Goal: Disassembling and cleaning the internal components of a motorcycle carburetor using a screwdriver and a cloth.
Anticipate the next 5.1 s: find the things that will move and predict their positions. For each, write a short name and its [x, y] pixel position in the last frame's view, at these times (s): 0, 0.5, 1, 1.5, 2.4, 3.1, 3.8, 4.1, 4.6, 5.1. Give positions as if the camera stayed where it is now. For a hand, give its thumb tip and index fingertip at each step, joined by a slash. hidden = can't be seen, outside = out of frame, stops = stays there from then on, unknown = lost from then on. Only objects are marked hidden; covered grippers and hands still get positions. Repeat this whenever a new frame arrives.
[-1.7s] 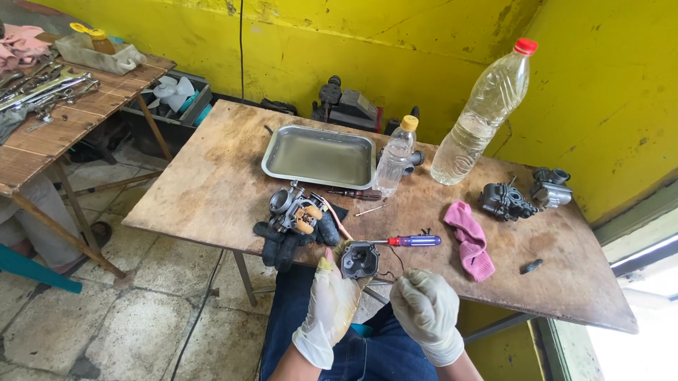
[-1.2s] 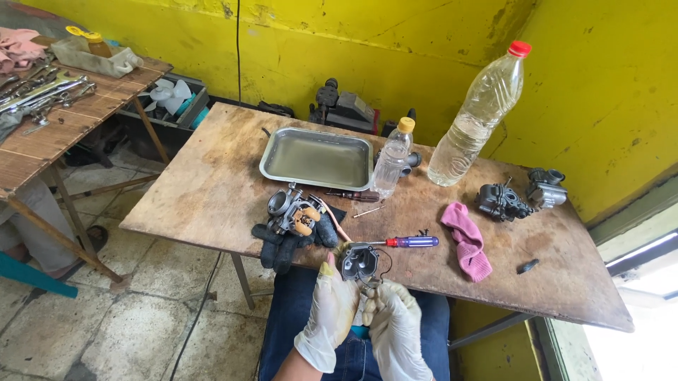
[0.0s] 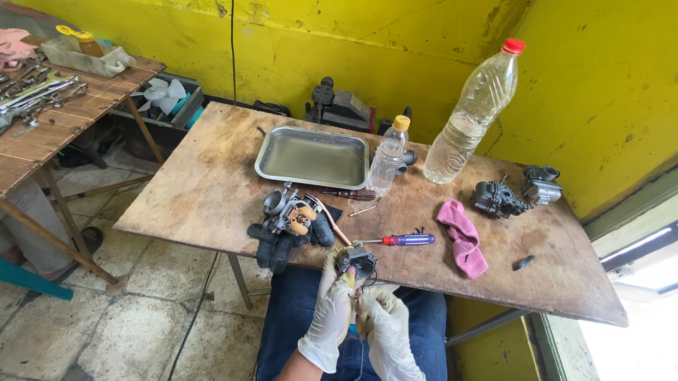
left hand: [351, 269]/[347, 248] [349, 269]/[344, 247] [346, 265]/[344, 245] [342, 263]/[345, 247] [345, 265]/[350, 251] [355, 266]/[358, 257] [356, 267]/[352, 249] [356, 266]/[353, 251] [356, 267]/[355, 256] [358, 269]/[359, 260]
right hand: [364, 292]/[362, 305] [374, 283]/[375, 282] [384, 276]/[384, 285] [386, 272]/[384, 280] [376, 271]/[373, 282] [378, 270]/[375, 284] [377, 272]/[375, 287] [376, 273]/[376, 289] [380, 273]/[382, 288] [378, 263]/[379, 270]

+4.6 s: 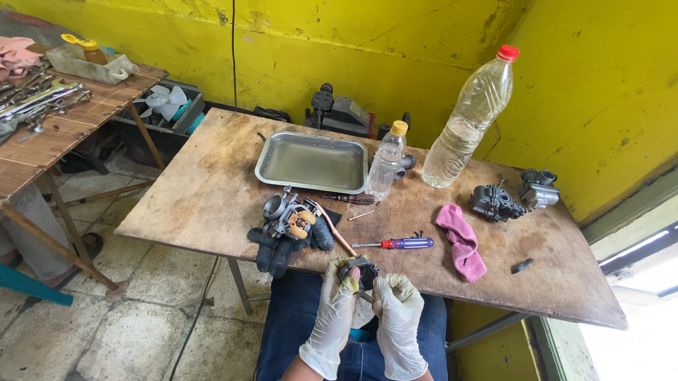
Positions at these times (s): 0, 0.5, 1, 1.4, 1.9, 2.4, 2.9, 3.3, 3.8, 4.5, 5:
metal carburetor float bowl: [360, 272] [360, 274] [359, 275] [358, 277] [355, 279] [355, 279] [357, 281] [355, 280] [353, 281] [348, 284] [349, 287]
left hand: [355, 271]/[354, 260] [357, 273]/[358, 264] [355, 270]/[356, 263] [351, 268]/[355, 263] [343, 265]/[353, 263] [341, 265]/[353, 263] [344, 268]/[356, 265] [342, 266]/[352, 261] [336, 262]/[352, 258] [333, 263]/[349, 264] [338, 267]/[348, 264]
right hand: [379, 277]/[381, 292] [377, 267]/[378, 274] [376, 268]/[370, 261] [368, 257]/[364, 270] [381, 271]/[367, 259] [368, 284]/[363, 260] [366, 276]/[359, 269] [377, 274]/[363, 260] [351, 304]/[363, 260] [355, 315]/[350, 260] [364, 297]/[344, 268]

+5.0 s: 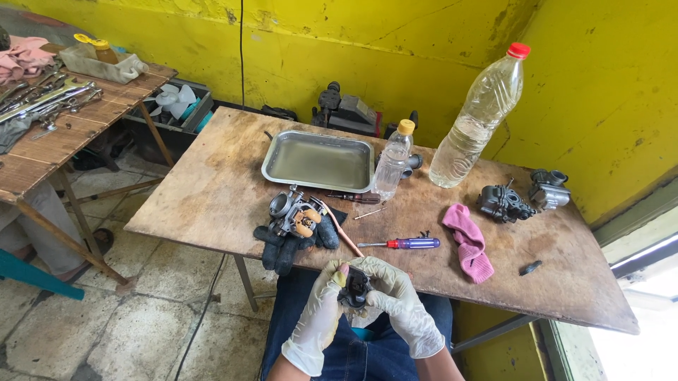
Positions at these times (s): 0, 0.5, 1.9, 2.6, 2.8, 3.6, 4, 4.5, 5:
metal carburetor float bowl: [355, 287] [355, 286] [347, 252] [328, 223] [328, 223] [308, 219] stops
left hand: [344, 266]/[354, 264] [342, 266]/[353, 263] [279, 261]/[307, 237] [259, 256]/[269, 238] [261, 252]/[269, 234] [272, 248]/[273, 231] [287, 243]/[261, 219] [305, 245]/[288, 218] [302, 239]/[287, 216]
right hand: [369, 297]/[350, 268] [368, 296]/[348, 267] [357, 264]/[341, 242] [310, 233]/[328, 209] [310, 233]/[327, 208] [295, 235]/[316, 203] [293, 231]/[313, 199] [295, 233]/[310, 199] [299, 235]/[308, 196]

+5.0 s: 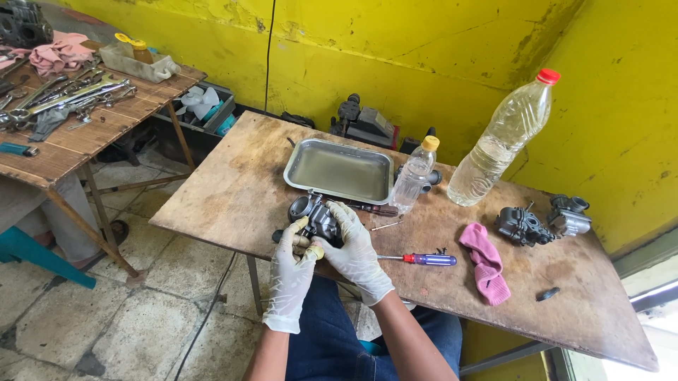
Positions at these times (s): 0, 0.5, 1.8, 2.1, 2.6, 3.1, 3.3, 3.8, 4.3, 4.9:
metal carburetor float bowl: [324, 222] [322, 215] [315, 203] [316, 203] [314, 203] [313, 202] [314, 204] stops
purple and red screwdriver: [423, 259] [423, 259] [423, 259] [423, 259] [423, 259] [423, 259] [423, 259] [423, 259] [423, 259] [420, 241]
left hand: [320, 244]/[306, 220] [316, 227]/[302, 210] [299, 204]/[293, 193] [299, 204]/[295, 193] [297, 203]/[293, 192] [316, 212]/[296, 194] [317, 213]/[296, 194] [317, 215]/[298, 197] stops
right hand: [317, 240]/[329, 203] [330, 212]/[336, 189] [335, 208]/[330, 204] [332, 211]/[330, 209] [330, 210]/[330, 210] [329, 211]/[330, 212] [331, 211]/[330, 211] [397, 208]/[392, 197] [451, 253]/[440, 244] [446, 253]/[442, 246]

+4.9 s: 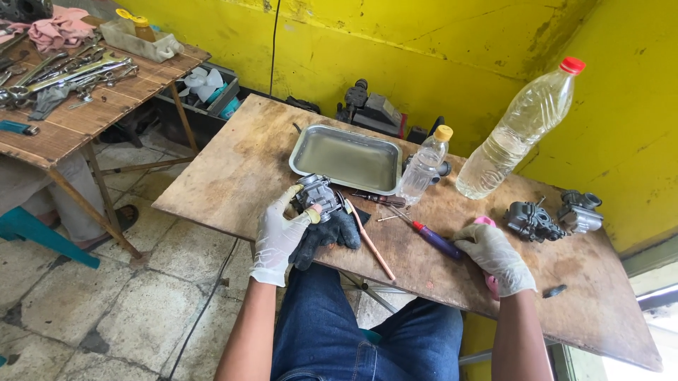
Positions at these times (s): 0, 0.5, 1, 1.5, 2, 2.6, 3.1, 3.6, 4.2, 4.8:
metal carburetor float bowl: [321, 198] [322, 205] [318, 216] [321, 224] [327, 229] stops
carburetor body with tan floats: [316, 197] [318, 201] [314, 203] [316, 207] [322, 208] [328, 208] stops
left hand: [321, 209]/[302, 187] [324, 221]/[304, 196] [321, 237]/[298, 204] [326, 250]/[303, 211] [331, 254]/[310, 212] [335, 255]/[318, 213] [334, 256]/[318, 214] [332, 245]/[318, 220] [328, 236]/[320, 214] [328, 243]/[319, 217]
right hand: [452, 247]/[448, 239] [368, 216]/[366, 213] [336, 220]/[336, 216] [339, 223]/[341, 216] [342, 227]/[344, 223] [400, 239]/[406, 221] [329, 257]/[329, 204] [342, 242]/[342, 216] [338, 237]/[341, 212] [334, 236]/[338, 212]

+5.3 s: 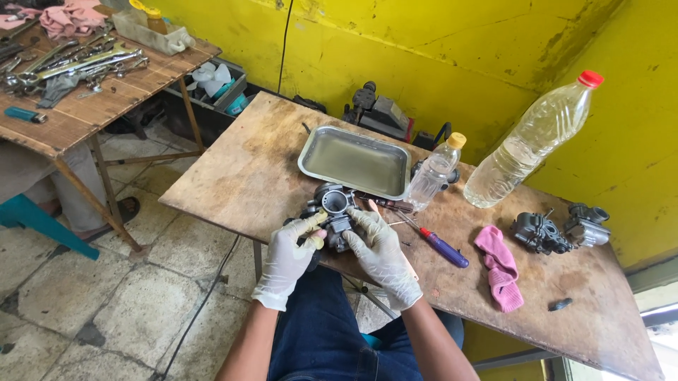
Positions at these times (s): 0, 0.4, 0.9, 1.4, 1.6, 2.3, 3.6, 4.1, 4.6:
metal carburetor float bowl: [339, 232] [342, 232] [376, 239] [404, 233] [406, 235] [417, 242] stops
right hand: [346, 235]/[348, 210] [330, 247]/[351, 207] [372, 254]/[386, 218] [396, 246]/[413, 220] [395, 241]/[413, 219] [356, 231]/[354, 222] [356, 222]/[356, 217] [352, 219]/[353, 215] [352, 216]/[353, 216]

